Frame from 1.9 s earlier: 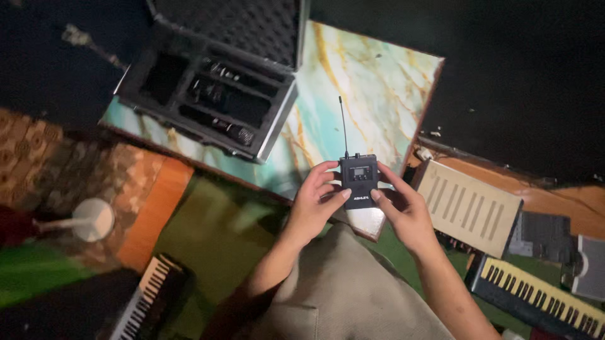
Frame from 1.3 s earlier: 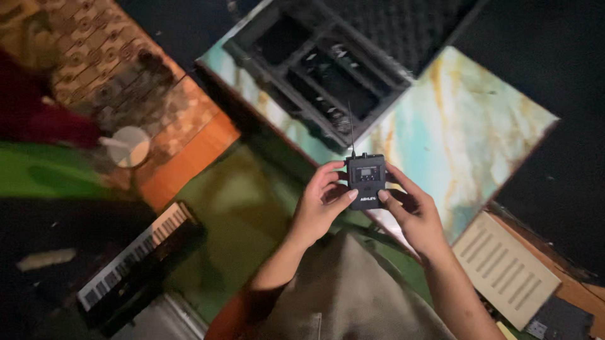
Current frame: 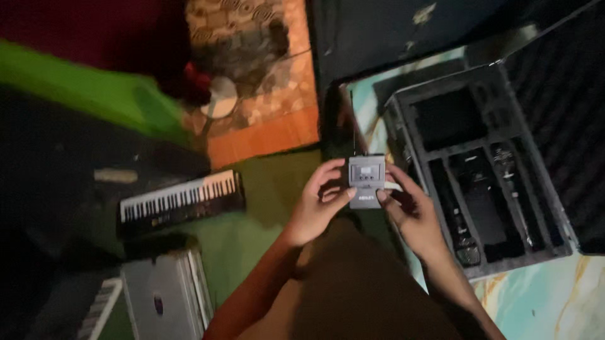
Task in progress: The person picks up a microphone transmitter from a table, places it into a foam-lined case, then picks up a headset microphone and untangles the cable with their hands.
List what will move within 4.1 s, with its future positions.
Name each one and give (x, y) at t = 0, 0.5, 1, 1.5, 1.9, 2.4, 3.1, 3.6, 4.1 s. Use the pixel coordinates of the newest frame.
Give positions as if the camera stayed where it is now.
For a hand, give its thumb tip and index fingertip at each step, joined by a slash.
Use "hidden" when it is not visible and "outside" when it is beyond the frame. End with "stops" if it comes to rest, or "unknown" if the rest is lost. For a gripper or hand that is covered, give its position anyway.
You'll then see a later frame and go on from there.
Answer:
black bodypack microphone transmitter with antenna: (367, 181) (465, 158) (506, 216) (527, 237) (529, 235) (525, 235) (504, 233) (505, 233) (502, 222)
left hand: (352, 192)/(346, 163) (453, 155)/(458, 129) (498, 205)/(528, 191) (503, 235)/(512, 208) (499, 210)/(505, 186) (491, 227)/(540, 219) (477, 221)/(527, 219) (482, 222)/(539, 219) (481, 176)/(510, 165)
right hand: (382, 196)/(387, 167) (469, 175)/(493, 154) (497, 233)/(516, 237) (506, 244)/(565, 250) (511, 251)/(562, 241) (508, 249)/(551, 234) (490, 254)/(523, 239) (487, 254)/(523, 236) (488, 224)/(529, 226)

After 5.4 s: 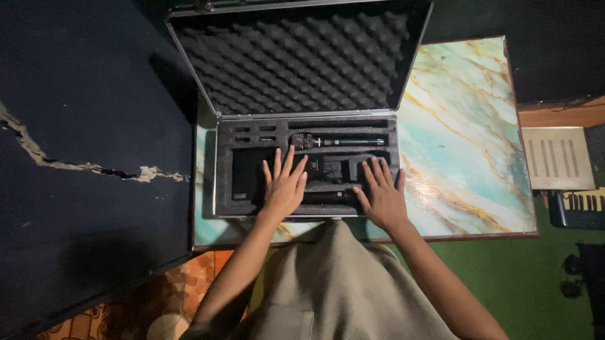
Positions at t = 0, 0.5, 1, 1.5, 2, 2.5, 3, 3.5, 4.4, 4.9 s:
left hand: (305, 175)/(306, 157) (299, 175)/(302, 161) (300, 176)/(304, 158) (306, 186)/(306, 177) (301, 184)/(296, 181) (302, 177)/(297, 165) (279, 156)/(288, 136) (261, 176)/(285, 136) (365, 183)/(390, 167) (516, 323)/(545, 313)
right hand: (356, 190)/(367, 162) (360, 190)/(367, 164) (359, 189)/(367, 163) (360, 189)/(366, 164) (360, 188)/(368, 167) (364, 186)/(371, 164) (411, 160)/(414, 130) (450, 173)/(454, 141) (495, 335)/(512, 312) outside

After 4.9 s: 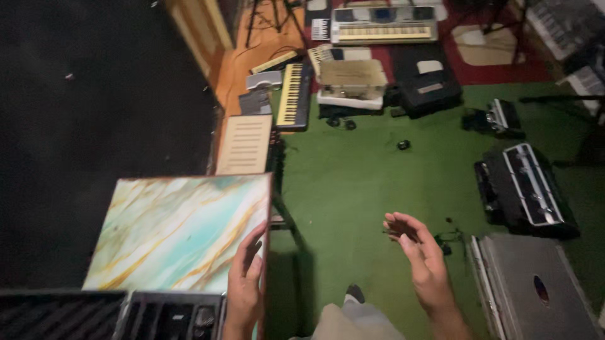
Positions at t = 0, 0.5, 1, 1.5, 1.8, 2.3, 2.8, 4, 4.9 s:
left hand: (259, 255)/(261, 227) (337, 214)/(334, 190) (351, 198)/(351, 175) (349, 208)/(348, 186) (351, 213)/(349, 191) (358, 205)/(356, 185) (335, 152)/(337, 137) (380, 85)/(387, 75) (521, 90)/(533, 96)
right hand: (404, 238)/(395, 217) (481, 218)/(473, 198) (499, 219)/(494, 199) (466, 233)/(464, 211) (468, 235)/(465, 213) (466, 227)/(463, 207) (430, 181)/(432, 167) (481, 121)/(486, 113) (525, 178)/(544, 182)

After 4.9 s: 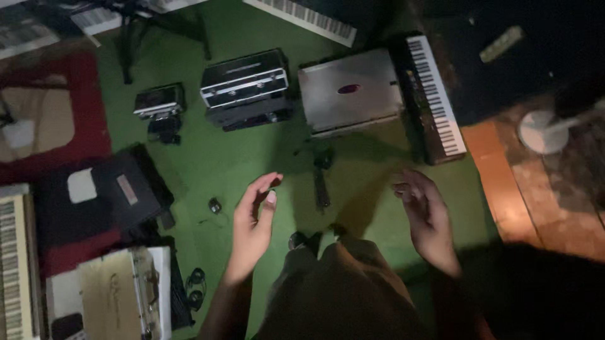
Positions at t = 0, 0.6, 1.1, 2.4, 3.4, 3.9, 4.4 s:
black headset microphone tangled with cable and power adapter: (322, 158) (322, 158) (322, 158) (322, 158) (321, 163) (322, 152) (334, 147)
left hand: (271, 194)/(274, 176) (314, 164)/(315, 148) (339, 148)/(337, 136) (315, 158)/(314, 155) (319, 161)/(319, 161) (312, 151)/(314, 150) (316, 147)/(322, 144)
right hand: (407, 194)/(404, 173) (431, 168)/(429, 148) (435, 142)/(430, 127) (333, 162)/(337, 156) (324, 164)/(324, 169) (329, 153)/(331, 154) (349, 146)/(342, 145)

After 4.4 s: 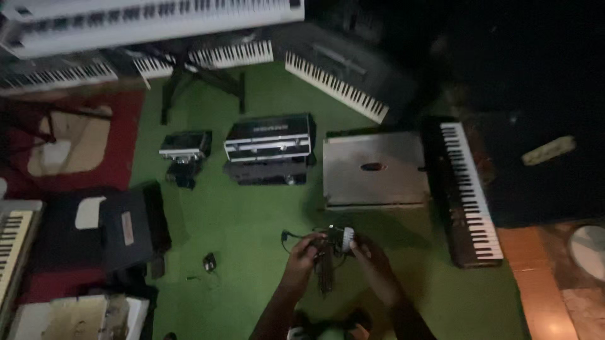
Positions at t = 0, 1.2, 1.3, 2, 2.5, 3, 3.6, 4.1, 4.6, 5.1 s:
black headset microphone tangled with cable and power adapter: (337, 241) outside outside outside outside outside hidden hidden hidden outside
left hand: (316, 239)/(324, 235) (422, 332)/(428, 324) (427, 334)/(432, 323) (416, 310)/(422, 308) outside outside outside outside outside outside
right hand: (354, 243)/(348, 237) (465, 323)/(446, 290) (469, 326)/(452, 292) outside/(465, 326) outside outside outside outside outside outside

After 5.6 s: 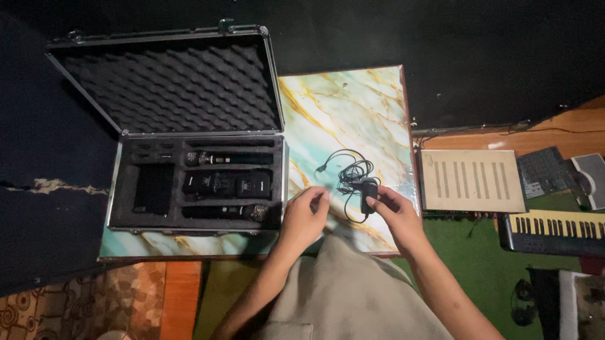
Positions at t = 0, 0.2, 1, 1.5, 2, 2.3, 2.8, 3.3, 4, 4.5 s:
black headset microphone tangled with cable and power adapter: (360, 189) (360, 186) (370, 181) (363, 183) (351, 185) (346, 182) (342, 183) (347, 191) (351, 190) (349, 182)
left hand: (327, 196)/(327, 192) (338, 211)/(342, 188) (327, 175)/(336, 165) (318, 179)/(313, 165) (350, 196)/(349, 184) (335, 188)/(336, 177) (327, 185)/(331, 173) (344, 205)/(344, 185) (343, 199)/(350, 185) (341, 184)/(343, 174)
right hand: (370, 202)/(367, 192) (370, 201)/(367, 189) (393, 189)/(399, 168) (373, 188)/(379, 178) (355, 193)/(366, 184) (388, 177)/(362, 173) (355, 196)/(352, 193) (357, 189)/(355, 186) (358, 190)/(355, 186) (349, 209)/(349, 206)

